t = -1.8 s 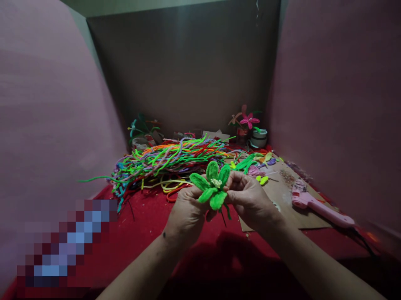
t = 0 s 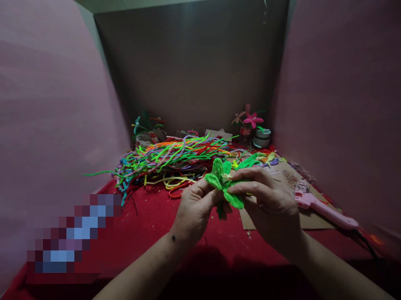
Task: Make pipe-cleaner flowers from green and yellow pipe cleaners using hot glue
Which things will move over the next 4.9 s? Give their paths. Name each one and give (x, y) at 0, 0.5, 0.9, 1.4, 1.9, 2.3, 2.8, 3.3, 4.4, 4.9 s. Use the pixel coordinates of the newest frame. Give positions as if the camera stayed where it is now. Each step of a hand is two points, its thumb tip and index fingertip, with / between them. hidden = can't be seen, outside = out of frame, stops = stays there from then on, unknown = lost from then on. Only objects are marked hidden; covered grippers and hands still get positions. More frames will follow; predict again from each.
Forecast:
green pipe-cleaner flower: (224, 182) (225, 185) (229, 189) (234, 200) (226, 201) (229, 203) (209, 153) (209, 162) (202, 163) (202, 163)
small tape roll with white core: (272, 209) (272, 209) (272, 209) (272, 209) (272, 209) (272, 209) (272, 209) (270, 204) (216, 183) (217, 187)
left hand: (228, 189)/(228, 192) (229, 194)/(229, 208) (231, 198)/(228, 209) (231, 201)/(230, 210) (228, 200)/(223, 208) (229, 201)/(226, 209) (216, 166)/(216, 169) (215, 171)/(211, 176) (207, 169)/(209, 168) (209, 171)/(209, 170)
right hand: (239, 190)/(230, 193) (243, 192)/(235, 200) (255, 171)/(244, 161) (229, 182)/(237, 188) (233, 190)/(227, 169) (220, 193)/(219, 190) (244, 147)/(244, 153) (272, 215)/(260, 193) (221, 189)/(219, 168) (221, 190)/(214, 169)

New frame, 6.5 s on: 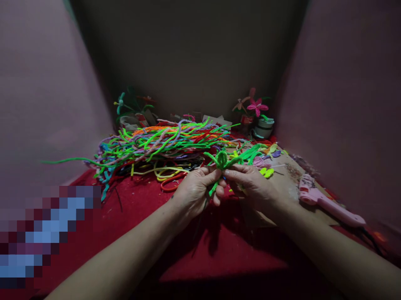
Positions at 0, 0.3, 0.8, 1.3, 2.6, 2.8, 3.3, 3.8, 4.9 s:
left hand: (224, 171)/(224, 174) (225, 170)/(225, 172) (225, 170)/(221, 177) (224, 175)/(223, 178) (224, 176)/(227, 179) (225, 174)/(224, 179) (224, 175)/(223, 174) (221, 168)/(215, 173) (222, 172)/(222, 182)
right hand: (224, 173)/(223, 178) (223, 171)/(226, 183) (222, 170)/(224, 180) (225, 178)/(230, 184) (227, 170)/(227, 172) (227, 172)/(230, 176) (223, 170)/(226, 164) (223, 168)/(227, 171) (222, 169)/(227, 177)

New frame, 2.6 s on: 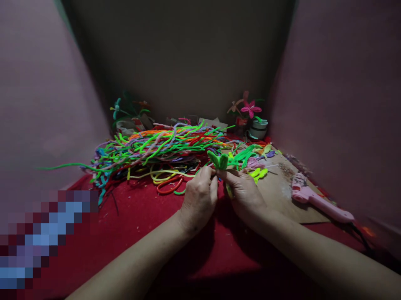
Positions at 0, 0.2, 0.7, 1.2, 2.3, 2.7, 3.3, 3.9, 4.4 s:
green pipe-cleaner flower: (221, 163) (220, 161) (217, 158) (214, 157) (218, 160) (218, 160) (212, 159) (203, 154) (207, 152)
small tape roll with white core: (229, 190) (230, 191) (228, 187) (227, 187) (225, 187) (227, 189) (221, 191) hidden hidden
left hand: (217, 178)/(220, 180) (218, 176)/(216, 180) (217, 177)/(215, 175) (213, 170)/(208, 174) (214, 174)/(215, 184) (218, 174)/(218, 185) (203, 165)/(202, 165) (194, 160)/(194, 162) (202, 162)/(200, 167)
right hand: (219, 171)/(219, 174) (219, 173)/(222, 178) (215, 172)/(218, 165) (215, 170)/(219, 173) (214, 171)/(220, 178) (219, 171)/(219, 179) (208, 173)/(213, 184) (204, 169)/(209, 180) (207, 170)/(212, 180)

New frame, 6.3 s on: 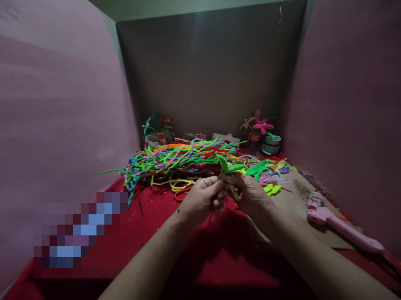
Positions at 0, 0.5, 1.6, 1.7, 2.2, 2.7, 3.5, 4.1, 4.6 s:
green pipe-cleaner flower: (228, 168) (223, 170) (224, 159) (224, 155) (228, 162) (226, 166) (232, 169) stops
small tape roll with white core: (235, 193) (234, 196) (233, 182) (233, 181) hidden hidden (233, 190) (237, 186) (234, 188)
left hand: (228, 183)/(226, 191) (223, 180)/(214, 192) (222, 174)/(222, 182) (224, 171)/(221, 181) (231, 180)/(226, 185) (223, 175)/(219, 186) (223, 184)/(226, 186) (226, 179)/(226, 186) (223, 183)/(226, 185)
right hand: (225, 179)/(228, 179) (221, 186)/(221, 179) (221, 171)/(224, 171) (222, 170)/(225, 169) (225, 173)/(227, 173) (221, 178)/(225, 178) (224, 180)/(227, 180) (229, 178)/(225, 175) (224, 179)/(228, 180)

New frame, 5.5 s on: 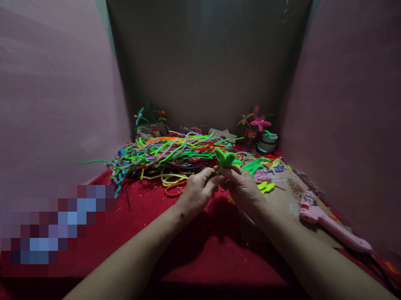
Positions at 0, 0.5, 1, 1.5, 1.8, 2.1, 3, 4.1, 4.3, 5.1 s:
left hand: (223, 177)/(222, 183) (219, 171)/(214, 181) (221, 176)/(219, 184) (217, 173)/(216, 183) (218, 172)/(218, 181) (220, 176)/(220, 184) (218, 176)/(219, 182) (204, 164)/(207, 165) (222, 173)/(223, 186) (223, 177)/(221, 180)
right hand: (222, 170)/(220, 172) (220, 172)/(223, 179) (223, 170)/(219, 170) (219, 172)/(217, 175) (222, 173)/(215, 170) (222, 172)/(218, 171) (222, 172)/(214, 169) (230, 173)/(228, 176) (230, 173)/(227, 176) (223, 176)/(225, 184)

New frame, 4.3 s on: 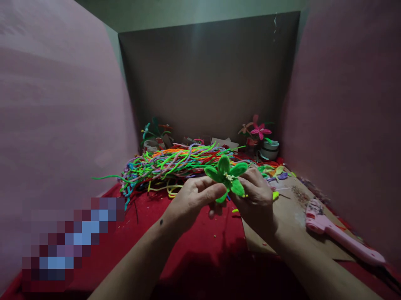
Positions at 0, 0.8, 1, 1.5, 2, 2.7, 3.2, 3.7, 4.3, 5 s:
green pipe-cleaner flower: (226, 177) (222, 177) (221, 177) (223, 178) (220, 182) (222, 185) (217, 173) (231, 166) (232, 170) (226, 172)
left hand: (223, 187)/(225, 198) (224, 190)/(223, 192) (220, 187)/(209, 167) (223, 196)/(214, 170) (226, 211)/(217, 172) (230, 207)/(231, 171) (237, 204)/(234, 177) unknown
right hand: (231, 185)/(229, 188) (225, 188)/(227, 196) (225, 186)/(228, 196) (226, 184)/(232, 197) (223, 191)/(227, 200) (220, 194)/(225, 204) (224, 190)/(227, 196) (231, 177)/(231, 180) (223, 181)/(225, 184) (224, 185)/(228, 184)

